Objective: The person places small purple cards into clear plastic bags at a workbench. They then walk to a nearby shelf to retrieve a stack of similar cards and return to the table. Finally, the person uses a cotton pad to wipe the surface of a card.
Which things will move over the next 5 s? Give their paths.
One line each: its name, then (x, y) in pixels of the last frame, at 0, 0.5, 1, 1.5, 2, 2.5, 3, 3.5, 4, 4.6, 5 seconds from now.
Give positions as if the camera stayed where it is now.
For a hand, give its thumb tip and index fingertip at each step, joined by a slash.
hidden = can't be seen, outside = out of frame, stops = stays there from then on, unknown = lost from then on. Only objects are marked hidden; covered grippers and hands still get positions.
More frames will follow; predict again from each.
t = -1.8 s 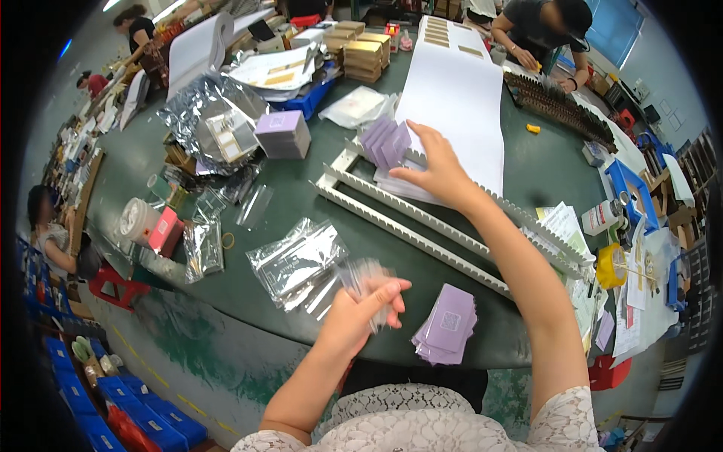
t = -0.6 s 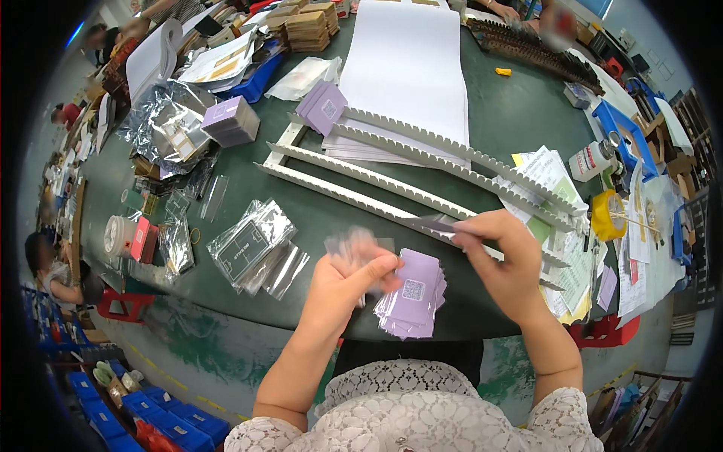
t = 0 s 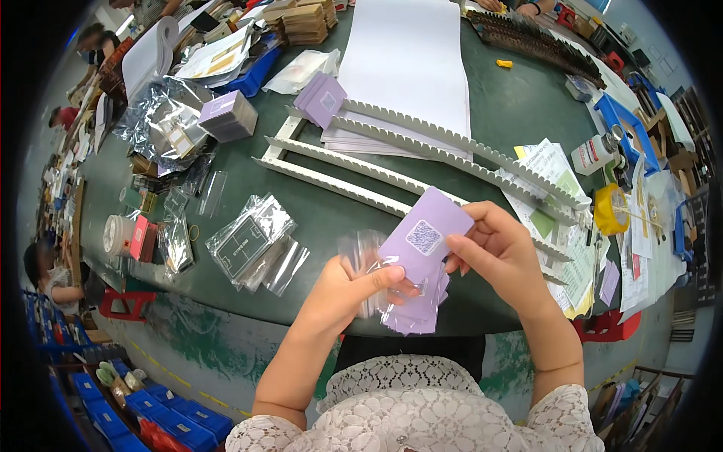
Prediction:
purple card with QR code: (425, 235) (422, 250) (430, 263) (413, 289) (418, 304) (418, 304) (418, 304) (418, 304) (418, 304) (418, 304) hidden
purple card with QR code: (328, 101) (328, 101) (328, 101) (328, 101) (326, 98) (385, 219) (420, 230) (441, 237) (440, 230) (436, 241) (421, 264)
bunch of clear plastic sleeves: (367, 266) (366, 271) (373, 279) (336, 254) (318, 262) (340, 249) (360, 256) (383, 279) stops
left hand: (403, 268)/(407, 262) (392, 270)/(400, 269) (398, 280)/(402, 279) (366, 247)/(369, 244) (333, 255)/(353, 261) (369, 247)/(376, 242) (392, 254)/(395, 252) (421, 288)/(423, 285) (421, 291)/(426, 284) (419, 280)/(427, 270) (417, 285)/(422, 277)
right hand: (454, 241)/(449, 224) (447, 251)/(432, 210) (436, 234)/(442, 227) (440, 288)/(433, 248) (323, 130)/(331, 72) (404, 262)/(398, 198) (454, 253)/(443, 232) (471, 249)/(467, 237) (471, 244)/(469, 229) (464, 243)/(461, 238) (448, 263)/(438, 234)

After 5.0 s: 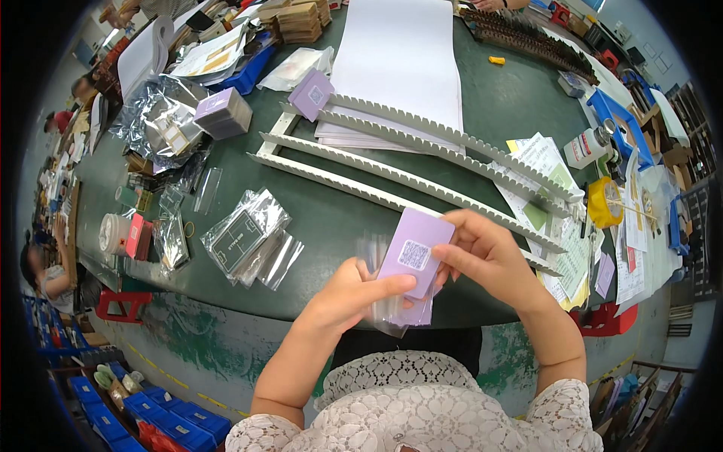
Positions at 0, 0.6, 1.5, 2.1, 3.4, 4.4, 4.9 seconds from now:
purple card with QR code: (415, 253) (410, 284) (410, 284) (410, 284) (410, 284) hidden hidden
purple card with QR code: (314, 95) (314, 95) (389, 214) (441, 220) (420, 231) (407, 290) (407, 290)
purple card with QR code: hidden hidden (308, 93) (308, 93) (308, 93) (314, 91) (358, 200)
bunch of clear plastic sleeves: (378, 271) (332, 248) (330, 243) (364, 257) (362, 255) (321, 266) (311, 246)
left hand: (411, 275)/(416, 268) (340, 226)/(355, 224) (361, 239)/(373, 244) (401, 264)/(404, 270) (390, 267)/(384, 268) (341, 258)/(356, 259) (340, 241)/(350, 228)
right hand: (442, 252)/(431, 224) (412, 199)/(410, 156) (398, 258)/(389, 177) (459, 239)/(456, 226) (440, 241)/(428, 211) (307, 120)/(313, 68) (366, 246)/(346, 163)

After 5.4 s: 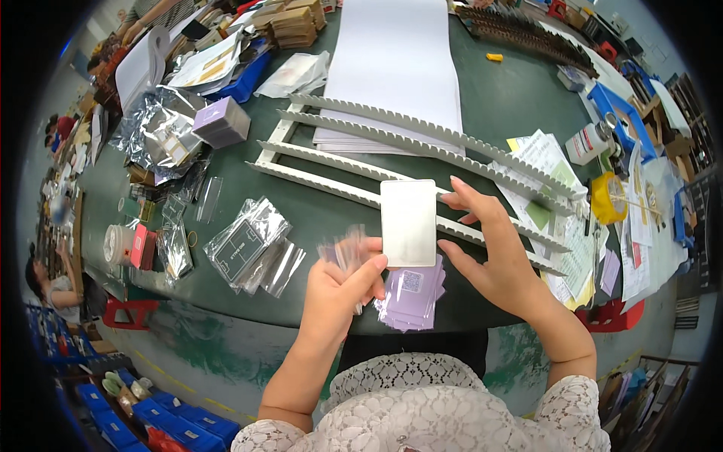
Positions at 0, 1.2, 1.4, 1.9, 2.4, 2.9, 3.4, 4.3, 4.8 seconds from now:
purple card with QR code: (409, 224) (422, 235) (417, 248) (396, 291) (409, 287) hidden hidden hidden hidden
bunch of clear plastic sleeves: (346, 258) (370, 278) (371, 280) (358, 258) (335, 228) (328, 242) stops
stack of sleeved purple cards: (410, 296) (410, 296) (410, 296) (410, 296) (410, 296) (441, 281) (420, 275) (408, 300) (403, 296)
left hand: (381, 258)/(385, 247) (404, 285)/(409, 278) (405, 282)/(407, 276) (386, 270)/(386, 272) (344, 242)/(319, 203) (420, 310)/(425, 247) (392, 304)/(388, 260) (422, 325)/(422, 257) (421, 321)/(415, 261)
right hand: (450, 247)/(456, 179) (440, 247)/(438, 241) (438, 251)/(434, 252) (418, 288)/(400, 247) (454, 283)/(447, 270) (466, 296)/(461, 286) (465, 297)/(462, 289) (423, 332)/(425, 258) (420, 333)/(428, 244)

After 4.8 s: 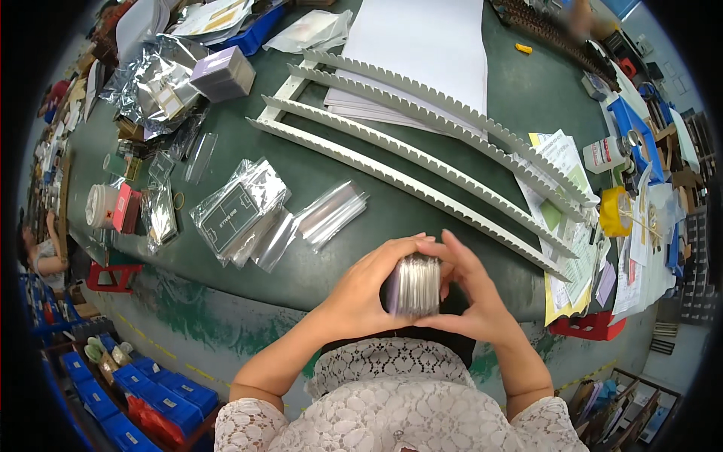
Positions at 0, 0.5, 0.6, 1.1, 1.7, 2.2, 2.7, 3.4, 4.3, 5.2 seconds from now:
stack of sleeved purple cards: (413, 286) (417, 302) (422, 297) (408, 298) (409, 296) (419, 310) (201, 113) (208, 116) (227, 115) (210, 113)
single clear plastic sleeve: (200, 157) (200, 157) (200, 157) (196, 158) (163, 169) (137, 181) hidden hidden hidden hidden
left hand: (425, 312)/(426, 247) (428, 310)/(429, 262) (431, 307)/(431, 258) (201, 169)/(187, 163) (151, 156)/(138, 149) (425, 322)/(431, 240) (204, 134)/(199, 99) (204, 139)/(212, 102) (210, 138)/(230, 100) (342, 235)/(344, 189)
right hand: (422, 325)/(443, 230) (414, 326)/(412, 279) (410, 324)/(408, 284) (406, 317)/(413, 286) (409, 317)/(417, 284) (406, 329)/(410, 287) (425, 300)/(423, 284) (434, 296)/(432, 289) (433, 296)/(431, 288) (426, 302)/(429, 289)

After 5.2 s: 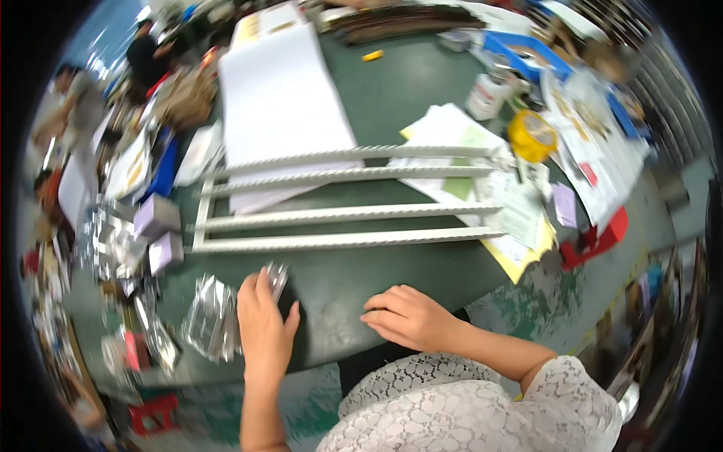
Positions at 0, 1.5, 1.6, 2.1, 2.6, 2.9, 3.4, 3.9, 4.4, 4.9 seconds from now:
white notched metal rack: (352, 195) hidden hidden (626, 364) (544, 370) (537, 390) (590, 379) (647, 295) (661, 251) (665, 227)
left hand: (288, 305)/(267, 273) (408, 327)/(411, 315) (437, 327)/(443, 313) (487, 357)/(489, 353) (505, 304)/(501, 306) (559, 276)/(554, 278) (580, 249)/(573, 246) (637, 187)/(636, 186) (629, 182)/(628, 182) (648, 142)/(645, 142)

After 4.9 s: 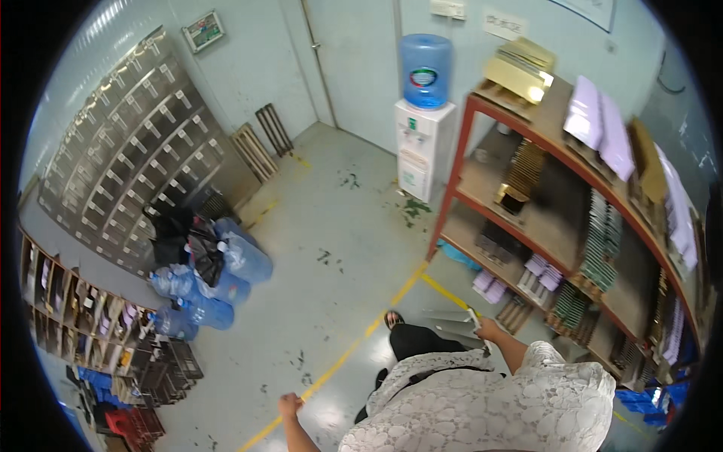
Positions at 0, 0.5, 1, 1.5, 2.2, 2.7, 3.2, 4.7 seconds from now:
white notched metal rack: (454, 323) (386, 239) (300, 156) (274, 146) (265, 148) (265, 148) hidden hidden
left hand: (296, 390)/(298, 392) (310, 327)/(311, 328) (254, 220)/(257, 222) (270, 215)/(275, 221) (273, 144)/(276, 150) (288, 175)/(289, 182) (302, 232)/(306, 238) (501, 377)/(499, 373)
right hand: (475, 331)/(478, 324) (390, 234)/(390, 233) (317, 154)/(313, 153) (272, 138)/(277, 143) (257, 153)/(259, 155) (309, 166)/(310, 171) (318, 192)/(323, 198) (540, 370)/(534, 366)

